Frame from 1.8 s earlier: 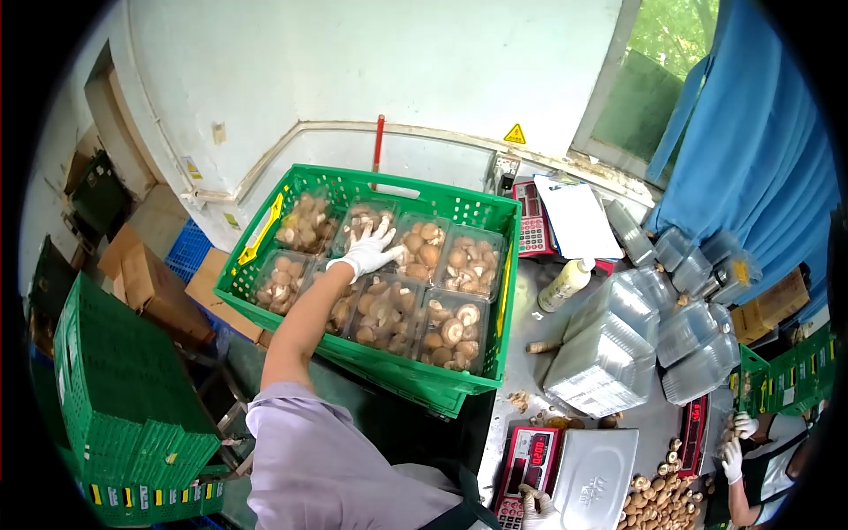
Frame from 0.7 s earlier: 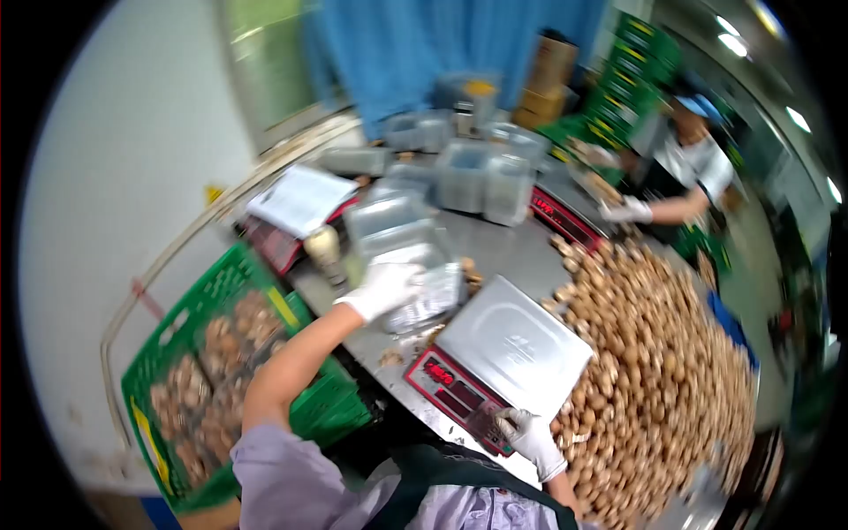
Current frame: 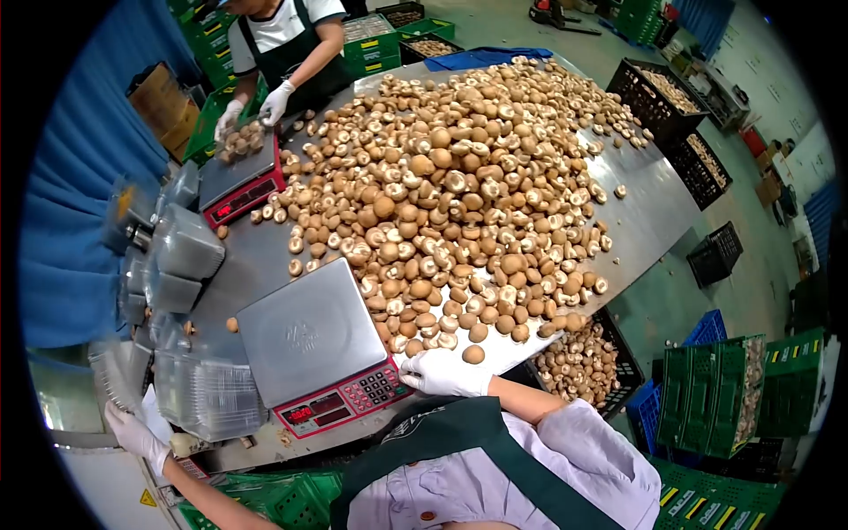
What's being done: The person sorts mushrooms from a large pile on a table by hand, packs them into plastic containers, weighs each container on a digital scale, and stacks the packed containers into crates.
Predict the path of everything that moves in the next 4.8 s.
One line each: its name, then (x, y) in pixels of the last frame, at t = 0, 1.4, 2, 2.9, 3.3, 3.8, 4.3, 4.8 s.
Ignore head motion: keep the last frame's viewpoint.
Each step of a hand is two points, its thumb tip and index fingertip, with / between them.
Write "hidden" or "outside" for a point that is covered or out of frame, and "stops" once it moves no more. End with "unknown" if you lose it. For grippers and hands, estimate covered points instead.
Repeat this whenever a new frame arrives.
clear plastic clamshell container: (119, 374) (292, 338) stops
handful of brown mushrooms: hidden hidden (493, 300) (485, 324) (481, 324) stops
left hand: (113, 403)/(108, 403) (499, 307)/(499, 293) (468, 290)/(498, 286) (486, 305)/(487, 293) (471, 300)/(486, 298) (475, 300)/(492, 292) (473, 301)/(475, 288) (474, 305)/(473, 292)
right hand: (404, 379)/(405, 375) (559, 248)/(558, 250) (498, 304)/(487, 280) (502, 236)/(506, 227) (491, 240)/(499, 229) (499, 277)/(495, 272) (468, 243)/(477, 226) (498, 235)/(496, 242)

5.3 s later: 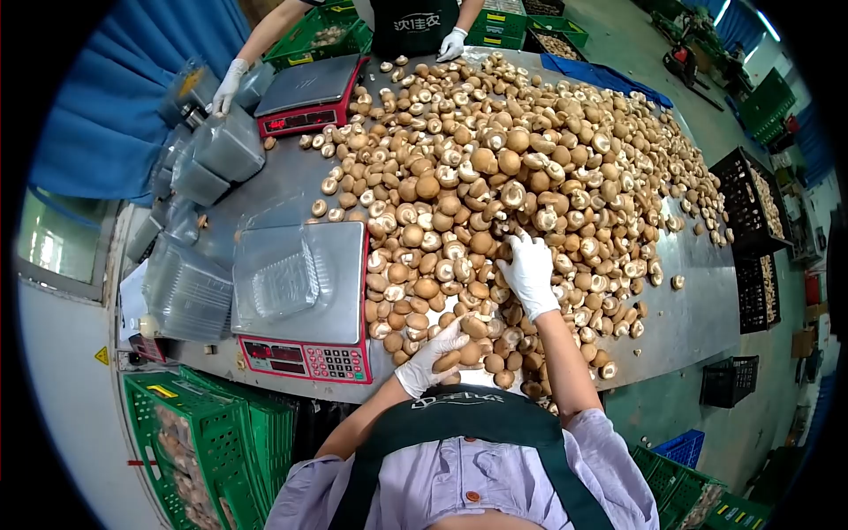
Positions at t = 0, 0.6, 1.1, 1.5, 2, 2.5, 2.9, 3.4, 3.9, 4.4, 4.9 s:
handful of brown mushrooms: (462, 347) (467, 365) (457, 360) (452, 351) (422, 329) (277, 281) stops
left hand: (465, 334)/(472, 314) (479, 343)/(492, 347) (453, 326)/(477, 333) (447, 316)/(475, 326) (414, 304)/(441, 316) (277, 294)/(271, 269) (408, 290)/(403, 264) (436, 365)/(430, 341) (450, 348)/(441, 320) (462, 320)/(471, 283) (446, 341)/(425, 304)
right hand: (502, 260)/(512, 238) (505, 260)/(517, 250) (488, 266)/(496, 250) (482, 281)/(492, 265) (498, 314)/(501, 286) (479, 279)/(482, 261) (455, 321)/(455, 300) (482, 355)/(471, 347) (529, 303)/(542, 283) (464, 329)/(470, 306) (617, 302)/(631, 296)

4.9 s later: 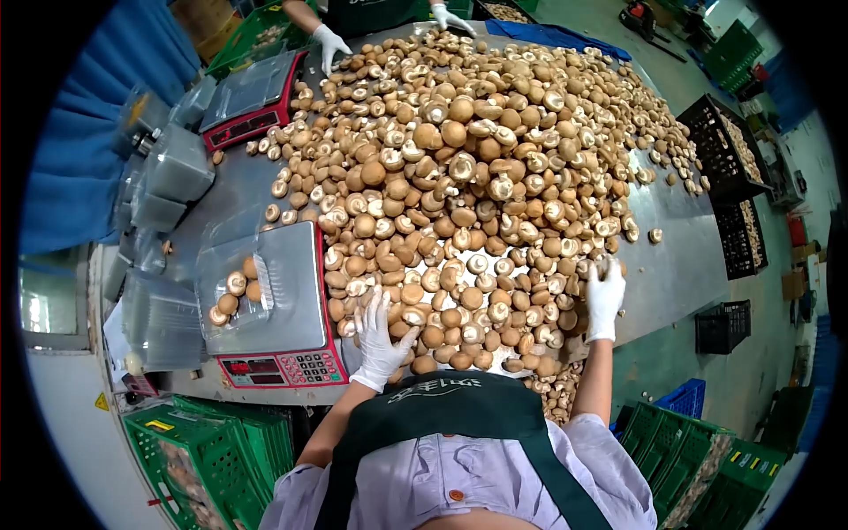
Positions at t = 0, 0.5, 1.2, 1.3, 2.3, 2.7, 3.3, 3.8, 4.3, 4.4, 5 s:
left hand: (414, 329)/(386, 295) (458, 312)/(448, 271) (493, 315)/(502, 278) (469, 315)/(473, 285) (451, 321)/(450, 284) (442, 321)/(440, 294) (464, 309)/(483, 298) (445, 319)/(467, 320) (450, 315)/(469, 327) (452, 319)/(467, 327) (450, 324)/(487, 313)
right hand: (592, 265)/(606, 257) (599, 262)/(611, 260) (525, 260)/(540, 245) (492, 279)/(501, 249) (625, 285)/(616, 276) (604, 266)/(616, 258) (568, 271)/(566, 263) (578, 233)/(590, 225) (582, 268)/(588, 264) (588, 264)/(591, 260) (545, 270)/(545, 266)

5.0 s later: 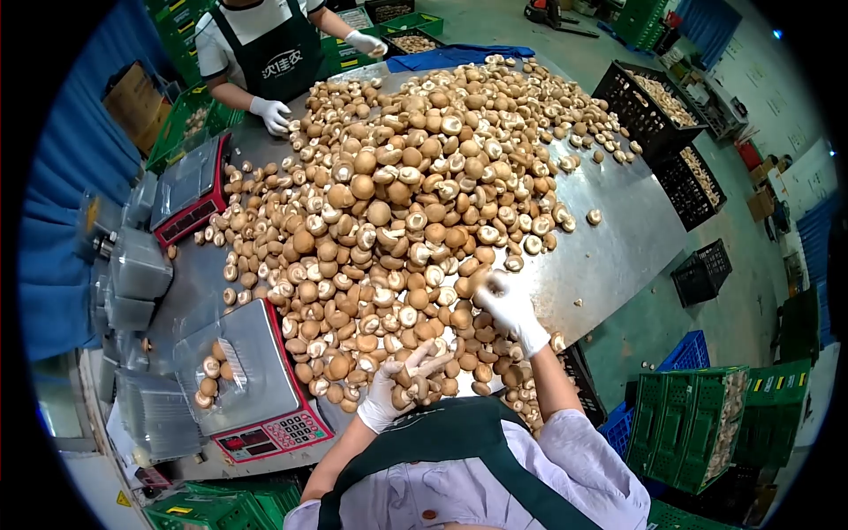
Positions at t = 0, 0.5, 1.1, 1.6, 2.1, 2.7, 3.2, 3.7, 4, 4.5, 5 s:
handful of brown mushrooms: (421, 379) (414, 382) (393, 364) (373, 360) (373, 360) (373, 358) (374, 362) (219, 376) (206, 373) (210, 363) (208, 372)
left hand: (396, 363)/(432, 344) (398, 359)/(429, 353) (420, 361)/(410, 343) (348, 348)/(370, 334) (337, 347)/(372, 331) (397, 375)/(354, 345) (371, 370)/(368, 332) (195, 385)/(197, 350) (215, 375)/(202, 364) (211, 361)/(201, 355) (179, 395)/(179, 386)
right hand: (476, 289)/(477, 284) (498, 226)/(503, 221) (445, 261)/(448, 234) (465, 255)/(468, 243) (449, 273)/(455, 243) (430, 263)/(434, 241) (392, 334)/(390, 323) (465, 293)/(461, 286) (481, 290)/(480, 285) (455, 301)/(453, 294) (439, 308)/(437, 300)

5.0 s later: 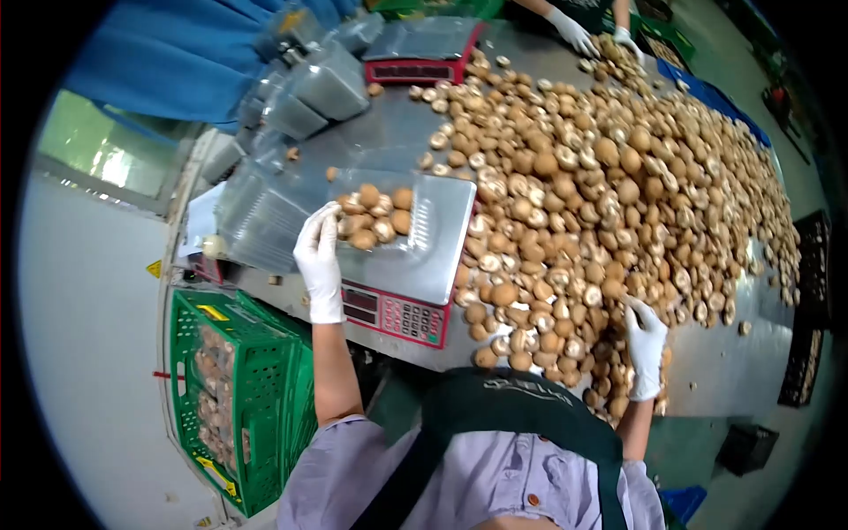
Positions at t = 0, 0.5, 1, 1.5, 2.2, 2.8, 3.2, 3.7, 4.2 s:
handful of brown mushrooms: hidden hidden (524, 305) (532, 322) (544, 339) (530, 317) (540, 326) (529, 325) (541, 333)
left hand: (330, 217)/(334, 208) (524, 291)/(519, 278) (522, 282)/(537, 280) (552, 307)/(561, 301) (560, 317)/(570, 325) (534, 285)/(563, 295) (545, 291)/(575, 302) (524, 288)/(557, 294) (541, 302)/(572, 304)
right hand: (629, 310)/(630, 301) (598, 307)/(602, 297) (655, 344)/(664, 334) (657, 341)/(664, 336) (624, 312)/(634, 288) (622, 325)/(630, 309) (609, 333)/(611, 313) (581, 317)/(598, 308) (608, 323)/(610, 314)

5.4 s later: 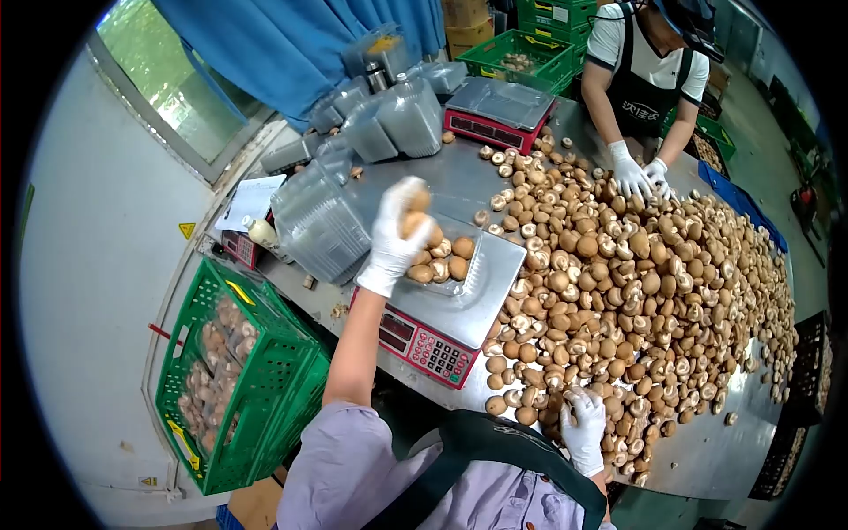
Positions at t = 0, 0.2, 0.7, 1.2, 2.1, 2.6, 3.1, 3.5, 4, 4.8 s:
clear plastic clamshell container: (439, 254) (439, 254) (439, 254) (439, 254) (435, 253) (443, 261) (432, 304) (417, 318) (322, 304) (193, 308)
handful of brown mushrooms: (417, 217) (436, 242) (428, 248) (428, 248) (428, 248) (434, 258) (425, 300) (411, 315) (322, 308) (192, 307)
left hand: (428, 218)/(415, 180) (470, 269)/(467, 236) (370, 215)/(371, 210) (351, 226)/(358, 223) (385, 254)/(388, 228) (387, 273)/(389, 269) (377, 287)/(375, 269) (364, 299)/(353, 264) (286, 308)/(297, 298) (230, 239)/(229, 234)
right hand: (565, 408)/(569, 396) (554, 403)/(558, 392) (499, 416)/(488, 399) (524, 371)/(523, 351) (480, 281)/(495, 269) (472, 302)/(475, 297) (464, 299)/(464, 281) (461, 307)/(453, 289) (378, 354)/(379, 346) (421, 344)/(423, 340)

